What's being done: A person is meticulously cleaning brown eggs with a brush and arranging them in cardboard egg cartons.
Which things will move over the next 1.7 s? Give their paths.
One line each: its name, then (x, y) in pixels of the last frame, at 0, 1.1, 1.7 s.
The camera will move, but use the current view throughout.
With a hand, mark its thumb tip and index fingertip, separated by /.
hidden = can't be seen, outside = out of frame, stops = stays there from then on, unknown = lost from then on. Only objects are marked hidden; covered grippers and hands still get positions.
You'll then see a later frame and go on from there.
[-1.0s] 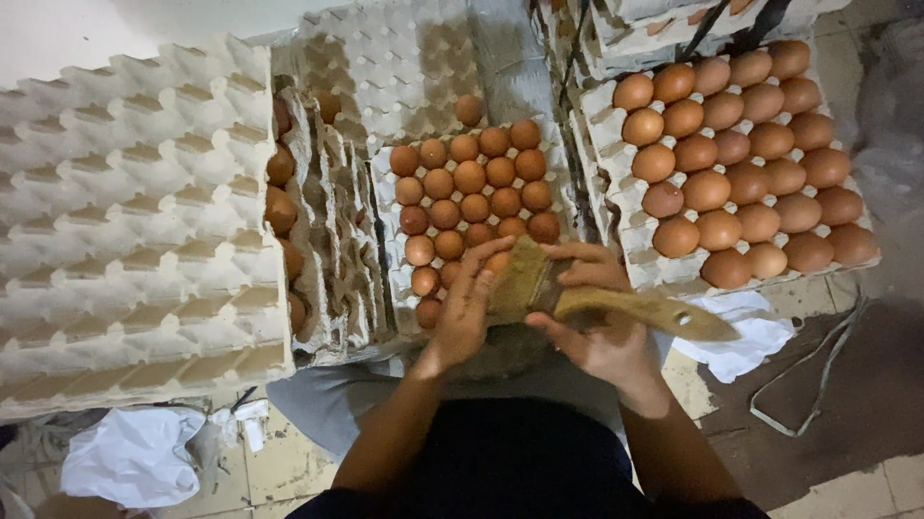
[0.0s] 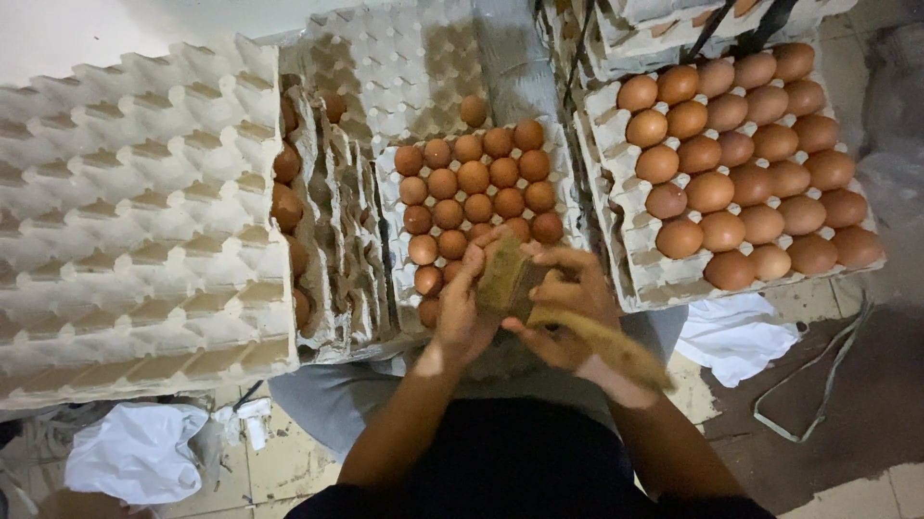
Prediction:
wooden-handled paintbrush: (566, 311) (614, 299) (684, 274)
brown egg: (491, 257) (498, 259) (543, 255)
left hand: (483, 246)/(515, 230) (505, 275)/(499, 226) (552, 270)/(552, 236)
right hand: (509, 306)/(547, 311) (535, 297)/(582, 273) (592, 265)/(656, 248)

